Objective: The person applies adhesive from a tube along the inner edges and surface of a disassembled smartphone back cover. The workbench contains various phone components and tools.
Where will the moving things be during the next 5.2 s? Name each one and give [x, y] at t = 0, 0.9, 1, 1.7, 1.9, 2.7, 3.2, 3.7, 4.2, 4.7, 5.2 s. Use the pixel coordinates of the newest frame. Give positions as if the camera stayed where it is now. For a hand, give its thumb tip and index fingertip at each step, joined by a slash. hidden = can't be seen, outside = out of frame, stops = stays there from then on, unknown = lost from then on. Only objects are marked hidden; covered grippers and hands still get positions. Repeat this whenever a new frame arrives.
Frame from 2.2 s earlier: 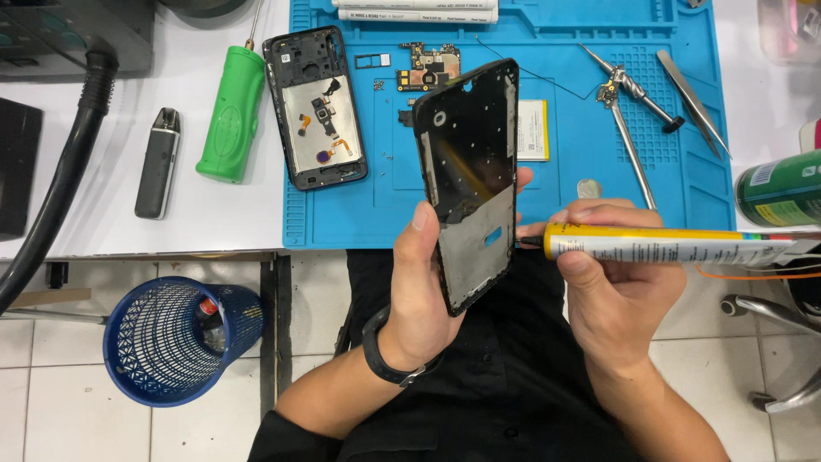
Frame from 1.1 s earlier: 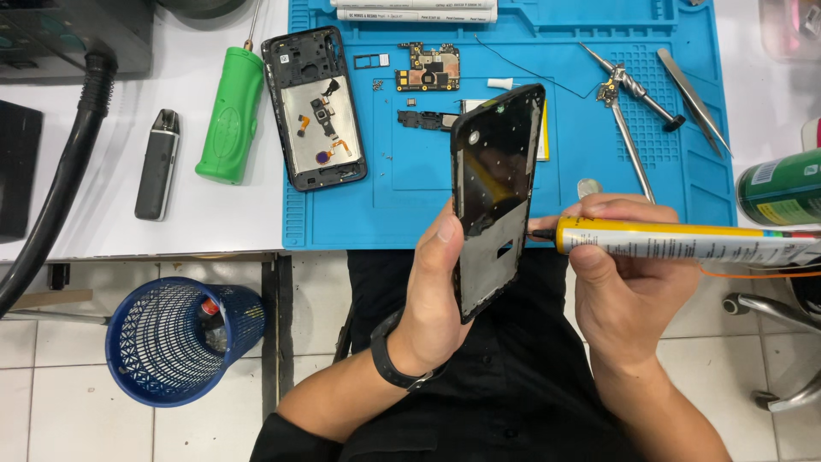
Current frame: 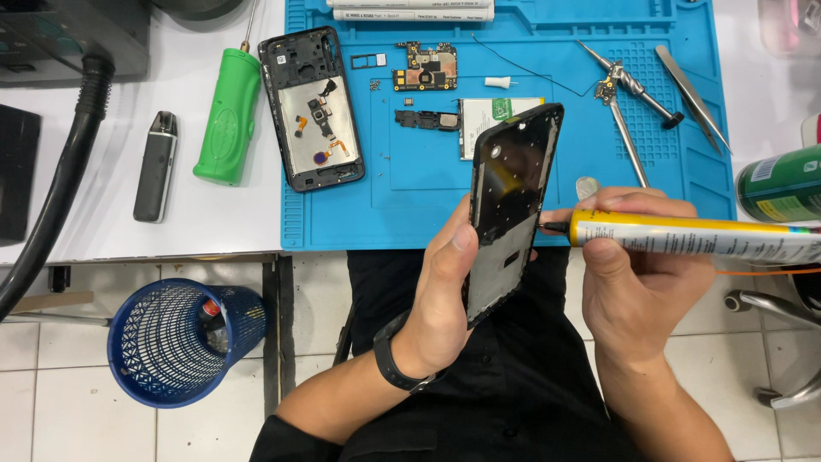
black and silver phone frame: [509, 216] [526, 226] [528, 228] [542, 235] [545, 237] [553, 244] [558, 247] [559, 250] [559, 251] [558, 257] [558, 258]
yellow and white adhesive tube: [698, 237] [716, 234] [720, 234] [737, 225] [743, 223] [758, 209] [766, 205] [772, 202] [774, 203] [772, 210] [772, 212]
left hand: [470, 231]/[527, 201] [491, 245]/[539, 220] [494, 247]/[539, 221] [508, 255]/[550, 228] [511, 258]/[552, 228] [523, 263]/[563, 238] [526, 263]/[569, 248] [529, 265]/[569, 255] [529, 265]/[571, 255] [516, 250]/[582, 240] [516, 253]/[582, 242]
right hand: [596, 241]/[615, 219] [620, 237]/[643, 214] [624, 236]/[645, 214] [651, 228]/[668, 201] [659, 227]/[677, 199] [696, 213]/[713, 183] [713, 213]/[742, 179] [722, 206]/[743, 171] [728, 212]/[749, 171] [714, 225]/[754, 181] [715, 223]/[752, 180]

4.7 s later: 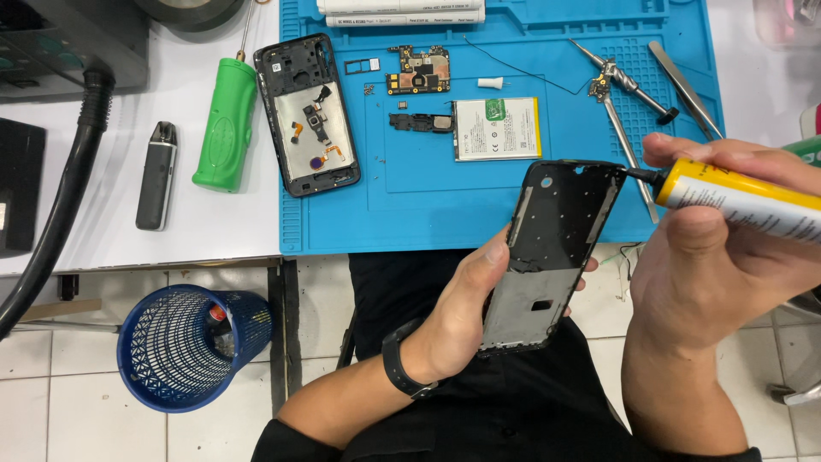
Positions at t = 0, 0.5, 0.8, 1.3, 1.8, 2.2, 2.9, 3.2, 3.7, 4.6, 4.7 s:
black and silver phone frame: [549, 255] [550, 257] [549, 255] [548, 254] [547, 254] [545, 253] [536, 251] [525, 251] [529, 258] [540, 267] [540, 267]
yellow and white adhesive tube: [757, 204] [757, 206] [757, 206] [756, 207] [756, 204] [757, 207] [765, 231] [753, 237] [717, 288] [701, 300] [699, 299]
left hand: [506, 249]/[574, 237] [506, 252]/[574, 240] [504, 251]/[572, 236] [505, 252]/[572, 233] [504, 253]/[568, 231] [502, 252]/[567, 229] [493, 247]/[558, 227] [479, 238]/[553, 227] [486, 250]/[555, 231] [502, 266]/[564, 233] [504, 266]/[563, 234]
right hand: [699, 220]/[741, 175] [701, 218]/[739, 174] [697, 215]/[735, 173] [702, 219]/[735, 173] [700, 219]/[733, 173] [708, 222]/[741, 177] [715, 254]/[748, 198] [730, 255]/[724, 195] [676, 306]/[685, 219] [650, 305]/[653, 224] [644, 304]/[651, 226]

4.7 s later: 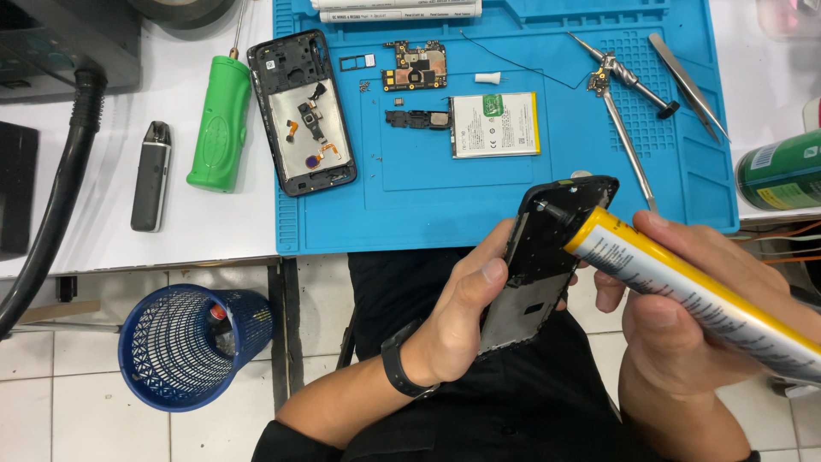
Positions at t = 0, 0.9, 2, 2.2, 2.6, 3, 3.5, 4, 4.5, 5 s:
black and silver phone frame: [539, 266] [536, 264] [534, 264] [535, 264] [539, 265] [540, 266] [537, 263] [531, 259] [526, 255] [517, 251]
yellow and white adhesive tube: [700, 298] [708, 287] [711, 281] [710, 283] [704, 288] [697, 293] [683, 301] [667, 306] [655, 308] [634, 314]
left hand: [502, 265]/[563, 231] [496, 269]/[559, 237] [495, 269]/[557, 234] [496, 269]/[559, 233] [497, 269]/[561, 231] [503, 268]/[561, 234] [500, 264]/[559, 236] [492, 258]/[553, 231] [489, 256]/[552, 223] [476, 253]/[535, 212]
right hand: [645, 303]/[652, 223] [665, 288]/[667, 210] [672, 285]/[682, 214] [668, 285]/[678, 214] [656, 290]/[673, 210] [644, 296]/[657, 216] [626, 302]/[640, 225] [603, 297]/[624, 232] [590, 302]/[613, 240] [572, 312]/[594, 241]

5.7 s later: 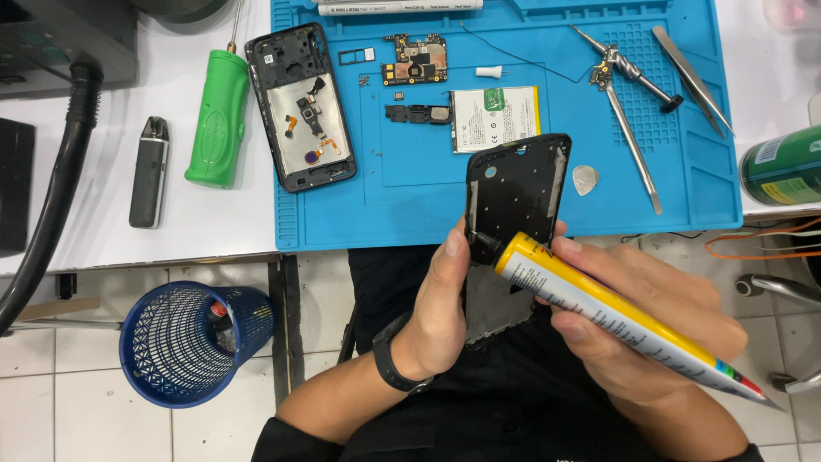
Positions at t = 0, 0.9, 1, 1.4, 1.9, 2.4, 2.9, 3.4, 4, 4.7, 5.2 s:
black and silver phone frame: [508, 241] [490, 232] [490, 230] [483, 223] [468, 217] [455, 209] [443, 205] [428, 198] [404, 190] [374, 180] [364, 178]
yellow and white adhesive tube: [621, 316] [593, 324] [593, 324] [584, 323] [570, 326] [561, 330] [553, 336] [544, 338] [531, 341] [524, 345] [525, 346]
left hand: [456, 239]/[538, 218] [430, 232]/[530, 214] [428, 231]/[527, 213] [412, 225]/[520, 209] [403, 221]/[505, 198] [390, 216]/[492, 191] [378, 213]/[480, 182] [362, 209]/[466, 175] [337, 208]/[443, 166] [305, 207]/[403, 147] [295, 205]/[396, 148]
right hand: [558, 318]/[573, 247] [532, 327]/[546, 255] [532, 325]/[547, 257] [522, 330]/[537, 259] [512, 334]/[520, 269] [504, 341]/[512, 276] [493, 347]/[503, 282] [489, 351]/[495, 285] [479, 357]/[481, 293] [471, 366]/[471, 302] [471, 359]/[471, 301]

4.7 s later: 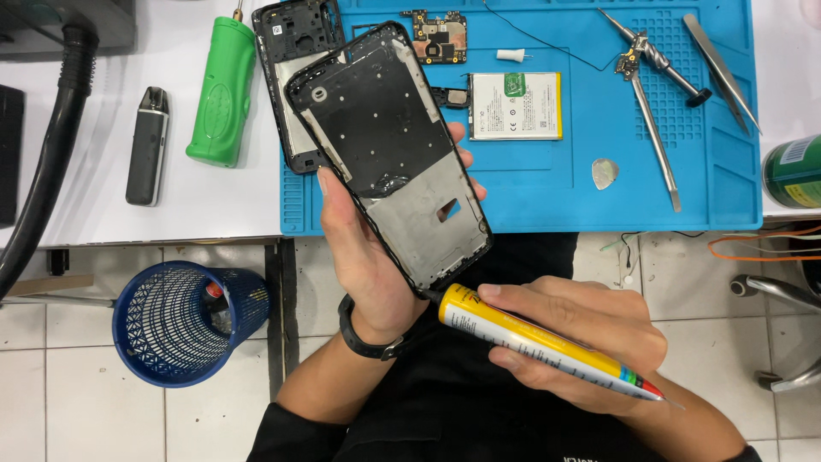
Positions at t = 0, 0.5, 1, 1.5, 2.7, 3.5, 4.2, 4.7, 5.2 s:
black and silver phone frame: [396, 162] [385, 159] [376, 158] [369, 159] [366, 161] [369, 162] [404, 172] [429, 182] [456, 191]
yellow and white adhesive tube: [548, 343] [548, 344] [555, 340] [563, 333] [595, 312] [614, 297] [631, 294] [646, 291] [667, 289]
left hand: [322, 188]/[427, 128] [311, 185]/[420, 129] [303, 190]/[410, 123] [294, 194]/[408, 125] [291, 197]/[407, 126] [297, 197]/[415, 131] [336, 196]/[452, 148] [364, 202]/[474, 162] [389, 207]/[484, 163]
right hand: [491, 362]/[492, 296] [490, 355]/[491, 294] [494, 353]/[495, 292] [506, 343]/[511, 284] [533, 312]/[545, 262] [550, 296]/[565, 253] [564, 291]/[577, 240] [575, 284]/[591, 236] [591, 277]/[615, 226]

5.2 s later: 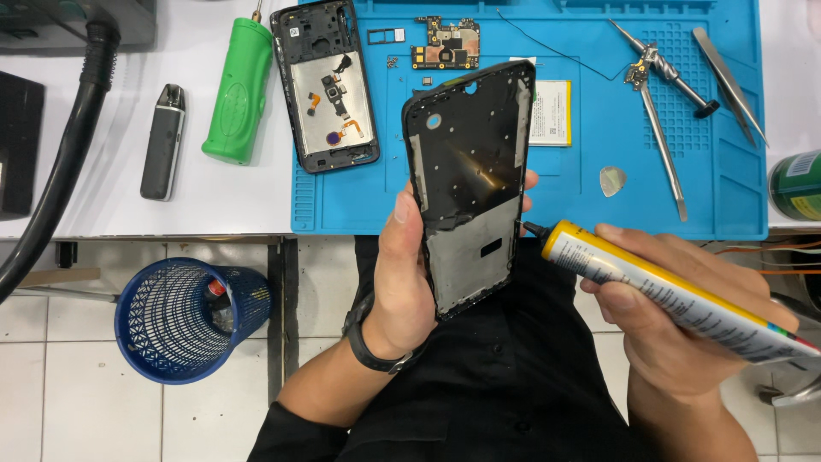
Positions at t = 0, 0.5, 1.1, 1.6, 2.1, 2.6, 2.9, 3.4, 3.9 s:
black and silver phone frame: [470, 193] [489, 202] [513, 213] [527, 222] [539, 231] [544, 234] [546, 235] stops
yellow and white adhesive tube: [675, 294] [693, 291] [715, 282] [735, 267] [755, 242] [769, 227] [771, 227] [775, 241] [729, 279]
left hand: [405, 206]/[497, 166] [426, 208]/[503, 162] [455, 214]/[525, 163] [475, 222]/[541, 179] [489, 224]/[556, 200] [498, 228]/[565, 209] [498, 228]/[566, 212] [504, 227]/[570, 204] [510, 224]/[572, 215]
right hand: [600, 281]/[624, 232] [620, 282]/[645, 235] [650, 274]/[661, 214] [692, 258]/[704, 198] [742, 246]/[746, 185] [765, 238]/[766, 177] [763, 241]/[765, 179] [772, 256]/[769, 186] [677, 275]/[690, 195]

